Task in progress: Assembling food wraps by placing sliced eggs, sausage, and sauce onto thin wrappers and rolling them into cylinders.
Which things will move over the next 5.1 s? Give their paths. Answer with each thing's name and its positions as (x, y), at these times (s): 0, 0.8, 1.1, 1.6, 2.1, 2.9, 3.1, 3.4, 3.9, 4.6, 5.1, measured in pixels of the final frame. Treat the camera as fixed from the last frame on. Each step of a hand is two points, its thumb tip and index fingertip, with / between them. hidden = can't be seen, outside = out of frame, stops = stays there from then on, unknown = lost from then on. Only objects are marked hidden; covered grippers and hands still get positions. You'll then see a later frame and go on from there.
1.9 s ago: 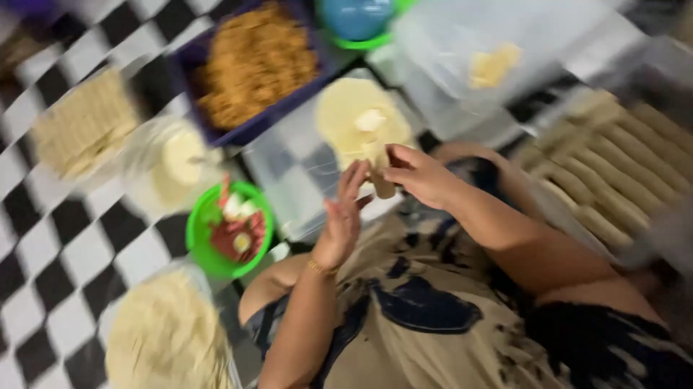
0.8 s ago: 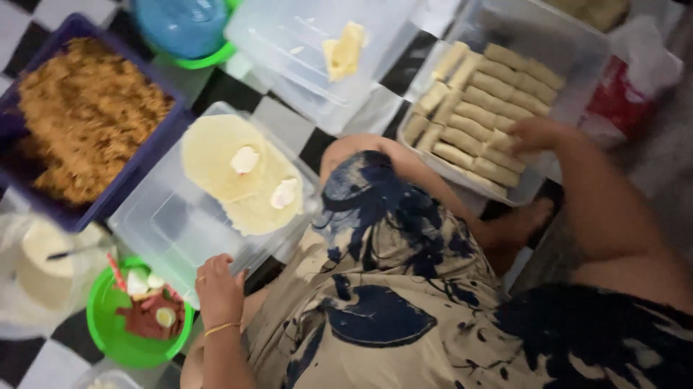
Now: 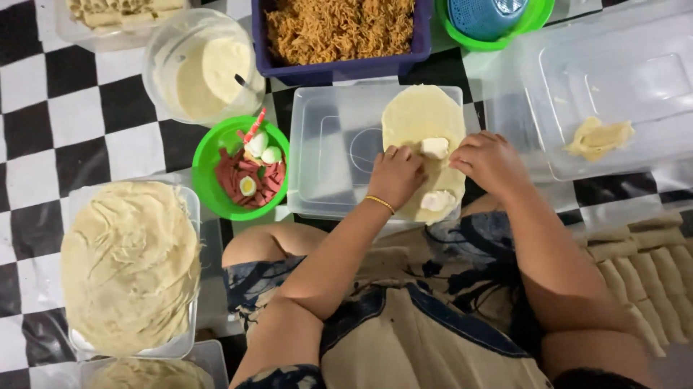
thin wrapper with filling: (423, 128) (425, 123) (425, 122) (435, 121) (428, 117) (439, 124) (437, 122) (428, 128) stops
torn wrapper scrap: (599, 138) (599, 138) (599, 138) (599, 138) (599, 138) (609, 152) (604, 140) (564, 143) (378, 165) (353, 150) (314, 190)
small wrapper patch: hidden hidden hidden hidden hidden hidden hidden hidden hidden (410, 188) (433, 140)
left hand: (424, 177)/(417, 169) (417, 140)/(410, 130) (399, 159)/(391, 151) (423, 155)/(424, 152) (427, 159)/(425, 136) (440, 157)/(430, 137) (451, 165)/(446, 147) (465, 163)/(464, 150) (408, 164)/(409, 163) (387, 150)/(373, 149) (386, 164)/(359, 145)
right hand: (453, 164)/(455, 161) (431, 151)/(429, 150) (426, 153)/(417, 151) (477, 147)/(475, 141) (443, 141)/(441, 139) (630, 162)/(623, 150) (585, 141)/(598, 144) (593, 131)/(625, 116) (416, 181)/(418, 170) (412, 187)/(411, 174) (447, 133)/(442, 129)

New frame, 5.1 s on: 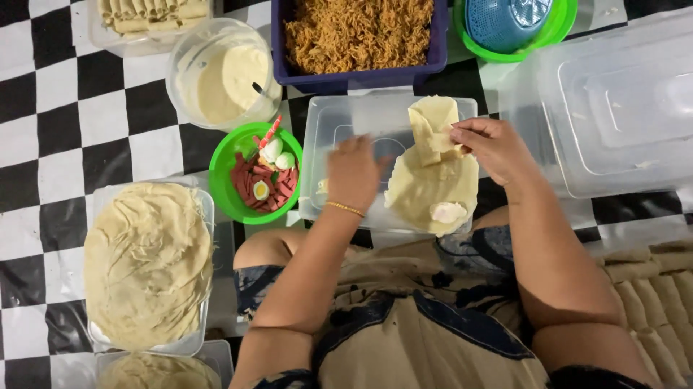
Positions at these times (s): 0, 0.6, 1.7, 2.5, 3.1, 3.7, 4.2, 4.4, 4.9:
thin wrapper with filling: (434, 130) (435, 124) (438, 123) (436, 127) (436, 119) (437, 112) (436, 99) (441, 94) (426, 132)
torn wrapper scrap: (324, 187) (338, 175) stops
left hand: (395, 163)/(369, 145) (430, 148)/(424, 143) (433, 136)/(422, 131) (421, 128)/(411, 126) (433, 133)/(423, 123) (422, 116)/(428, 115) (415, 100)/(410, 101) (429, 110)/(432, 77) (426, 142)/(433, 116)
right hand: (456, 135)/(451, 131) (451, 147)/(458, 128) (454, 135)/(452, 132) (460, 124)/(457, 117) (449, 129)/(448, 128) (456, 117)/(448, 114) (463, 106)/(449, 87) (450, 105)/(447, 69) (426, 190)/(425, 113)

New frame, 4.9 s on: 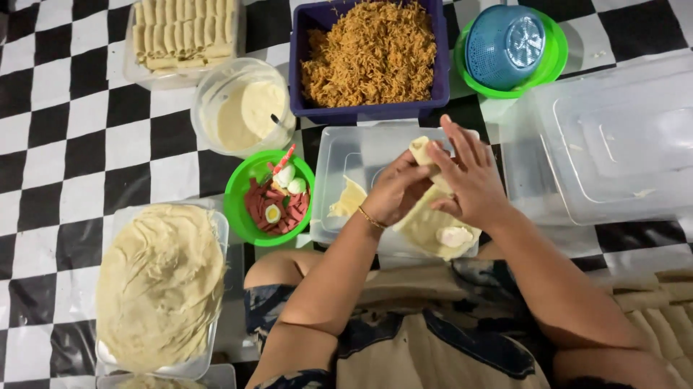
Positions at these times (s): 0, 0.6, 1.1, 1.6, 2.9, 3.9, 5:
thin wrapper with filling: (429, 159) (420, 192) (649, 291) (648, 360) hidden hidden hidden
thin wrapper with filling: (442, 227) (442, 227) (442, 227) (442, 227) (425, 193) (424, 194) (423, 183)
left hand: (429, 168)/(435, 144) (368, 178)/(425, 162) (465, 239)/(475, 220) (435, 228)/(442, 217) (416, 218)/(411, 216) (399, 220)/(397, 221) (444, 233)/(433, 200)
right hand: (428, 212)/(428, 141) (423, 219)/(435, 168) (628, 307)/(651, 312) (647, 382)/(652, 361) (457, 219)/(460, 219) (458, 209)/(443, 190) (444, 206)/(447, 204)

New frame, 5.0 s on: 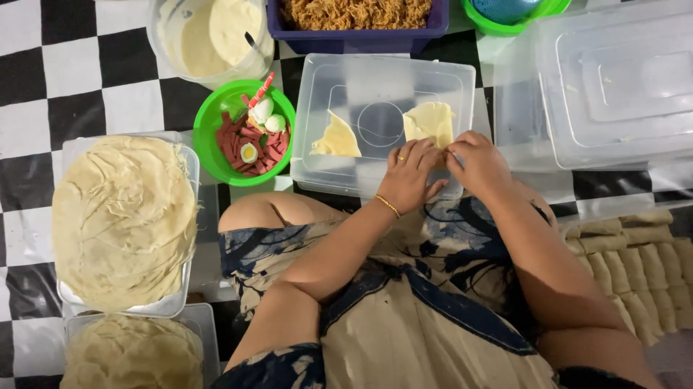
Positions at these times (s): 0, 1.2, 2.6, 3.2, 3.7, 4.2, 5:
thin wrapper with filling: (429, 128) (427, 143) (432, 137) stops
torn wrapper scrap: (336, 137) (346, 131) (375, 166) (332, 119) (331, 129) stops
small wrapper patch: hidden hidden hidden (468, 124) (448, 140) hidden hidden
left hand: (446, 182)/(438, 147) (331, 124)/(334, 129) (373, 141)/(364, 159) (363, 134)/(341, 130) (386, 145)/(378, 130) (426, 158)/(427, 147) (410, 141)/(402, 145)
right hand: (449, 154)/(451, 152) (441, 133)/(430, 118) (380, 165)/(381, 161) (476, 132)/(478, 122) (458, 142)/(453, 127) (454, 150)/(448, 137) (456, 139)/(451, 140)

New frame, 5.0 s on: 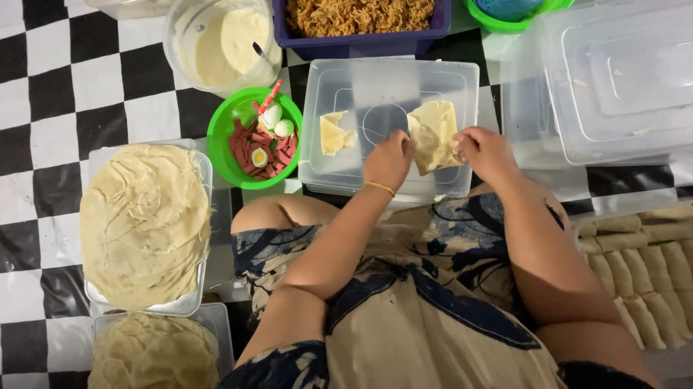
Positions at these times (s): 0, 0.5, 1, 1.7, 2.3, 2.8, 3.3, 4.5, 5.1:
thin wrapper with filling: (434, 137) (434, 138) (431, 138) (434, 135) (433, 129) (433, 120) (435, 120) (424, 125) (402, 135)
left hand: (414, 143)/(407, 147) (415, 135)/(403, 140) (409, 132)/(399, 131) (433, 180)/(432, 153) (425, 144)/(418, 128) (415, 128)/(409, 122) (422, 143)/(418, 121) (422, 128)/(427, 109) (351, 116)/(410, 106)
right hand: (461, 140)/(456, 141) (468, 135)/(466, 137) (449, 145)/(446, 142) (443, 171)/(445, 155) (450, 147)/(447, 137) (450, 119)/(450, 119) (447, 135)/(435, 116) (419, 172)/(425, 102) (394, 169)/(414, 99)

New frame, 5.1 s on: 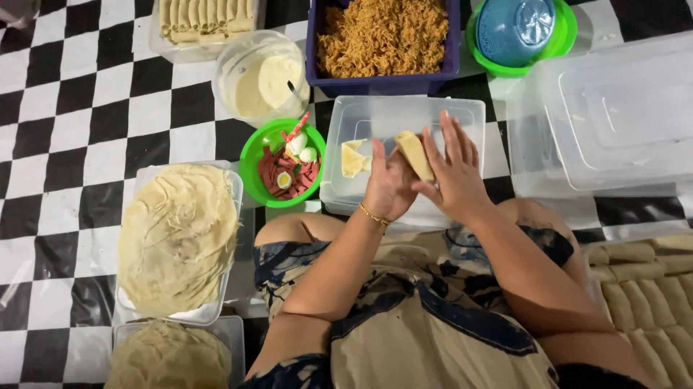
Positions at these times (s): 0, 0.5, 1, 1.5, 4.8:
thin wrapper with filling: (415, 157) (520, 195) (680, 319) hidden hidden
left hand: (370, 141)/(422, 134) (457, 172)/(467, 160) (406, 190)/(410, 183) (368, 189)/(374, 182) (86, 277)/(81, 272)
right hand: (407, 187)/(426, 128) (532, 193)/(524, 182) (691, 332)/outside (639, 262)/(638, 252) (340, 187)/(331, 156)

